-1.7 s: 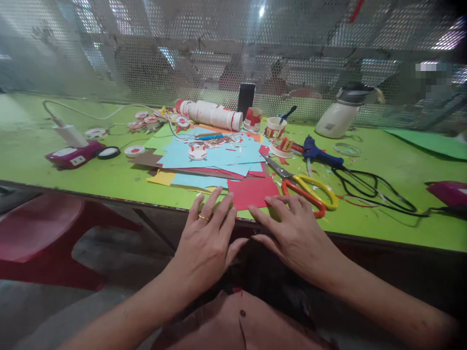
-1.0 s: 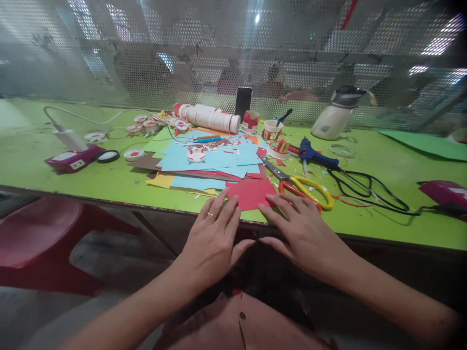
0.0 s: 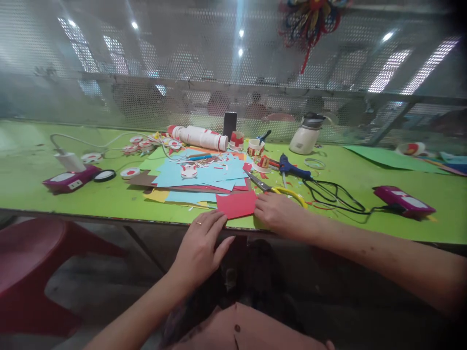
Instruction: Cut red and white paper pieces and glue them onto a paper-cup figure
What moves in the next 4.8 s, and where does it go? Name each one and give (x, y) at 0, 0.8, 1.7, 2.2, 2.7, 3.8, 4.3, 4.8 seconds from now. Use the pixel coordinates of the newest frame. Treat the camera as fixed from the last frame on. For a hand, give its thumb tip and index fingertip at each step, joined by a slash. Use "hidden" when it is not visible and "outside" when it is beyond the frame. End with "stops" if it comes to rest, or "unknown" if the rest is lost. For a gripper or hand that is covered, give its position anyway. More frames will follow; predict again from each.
red paper sheet: (237, 204) (234, 177) (236, 135) (227, 112) (214, 116) (228, 124) stops
scissors with red and yellow handles: (271, 191) (275, 197) (270, 189) (286, 166) (259, 165) (262, 170) stops
left hand: (228, 238)/(230, 217) (244, 189)/(253, 198) (242, 148)/(242, 149) (233, 127)/(231, 125) (223, 125)/(218, 122) (234, 134)/(230, 130) stops
right hand: (260, 215)/(259, 217) (282, 205)/(273, 198) (284, 199)/(273, 188) (283, 178)/(281, 186) (254, 161)/(245, 166) (255, 168)/(248, 171) stops

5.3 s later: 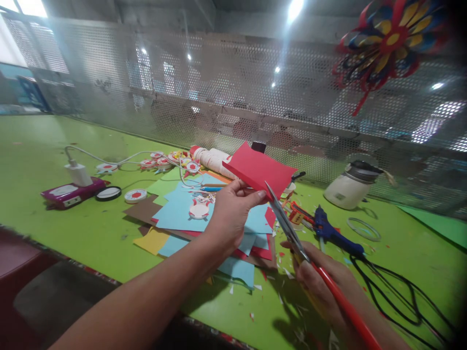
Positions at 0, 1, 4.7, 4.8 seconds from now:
left hand: (270, 191)/(267, 181) (264, 189)/(259, 188) (259, 186)/(253, 191) (258, 187)/(254, 191)
right hand: (295, 259)/(278, 247) (298, 263)/(280, 247) (308, 263)/(287, 278) (308, 264)/(292, 285)

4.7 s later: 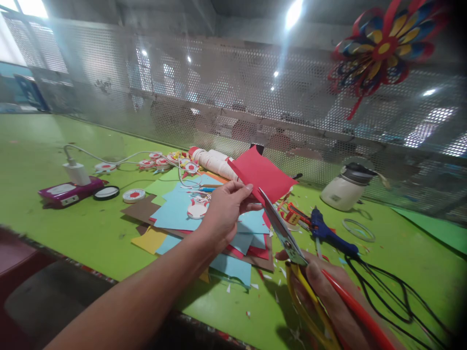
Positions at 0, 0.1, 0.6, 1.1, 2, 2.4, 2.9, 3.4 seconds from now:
red paper sheet: (263, 176) (263, 176) (264, 179) (267, 181) (265, 183) (265, 183) (266, 184) (267, 186)
right hand: (302, 260)/(283, 275) (303, 261)/(287, 282) (301, 263)/(283, 277) (301, 264)/(297, 292) (300, 262)/(312, 303) (304, 262)/(309, 301) (303, 261)/(302, 299) (302, 263)/(316, 308)

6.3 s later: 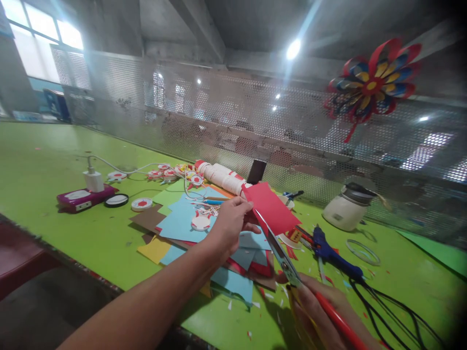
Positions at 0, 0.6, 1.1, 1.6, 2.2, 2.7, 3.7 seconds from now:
red paper sheet: (271, 209) (273, 211) (276, 213) (276, 214) (280, 222) (280, 220) (276, 220)

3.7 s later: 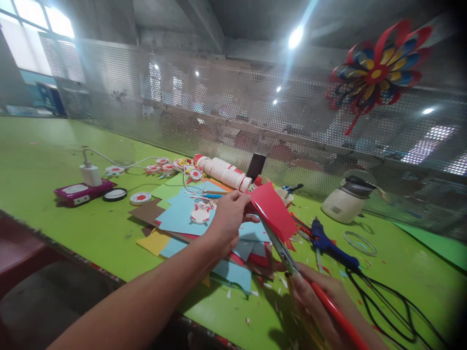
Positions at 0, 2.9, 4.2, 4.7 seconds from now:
red paper sheet: (274, 212) (259, 200) (265, 235) (271, 237)
scissors with red and yellow handles: (296, 273) hidden (312, 272) (307, 270)
left hand: (254, 198)/(254, 200) (244, 177)/(245, 176) (267, 209)/(263, 210) (275, 213)/(272, 212)

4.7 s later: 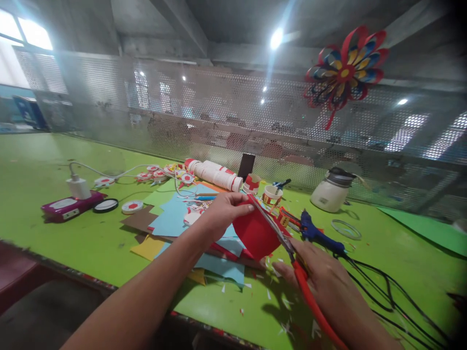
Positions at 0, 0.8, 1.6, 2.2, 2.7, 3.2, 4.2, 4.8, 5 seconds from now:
red paper sheet: (258, 230) (255, 239) (257, 241) (257, 241) (256, 241) (258, 247) (257, 245) (231, 189) (253, 191)
scissors with red and yellow handles: (293, 258) (290, 255) (293, 257) (295, 258) (295, 259) (294, 260) (295, 262) (323, 248) (327, 236)
left hand: (259, 208)/(258, 207) (262, 211)/(257, 213) (261, 211)/(260, 214) (262, 212)/(261, 212) (263, 218)/(260, 216) (261, 215)/(259, 215) (261, 211)/(258, 209) (228, 179)/(228, 179) (248, 204)/(259, 198)
right hand: (279, 264)/(281, 247) (284, 254)/(281, 274) (285, 258)/(288, 277) (289, 258)/(290, 279) (284, 264)/(275, 262) (278, 265)/(274, 251) (279, 268)/(270, 252) (313, 255)/(304, 256) (319, 233)/(307, 244)

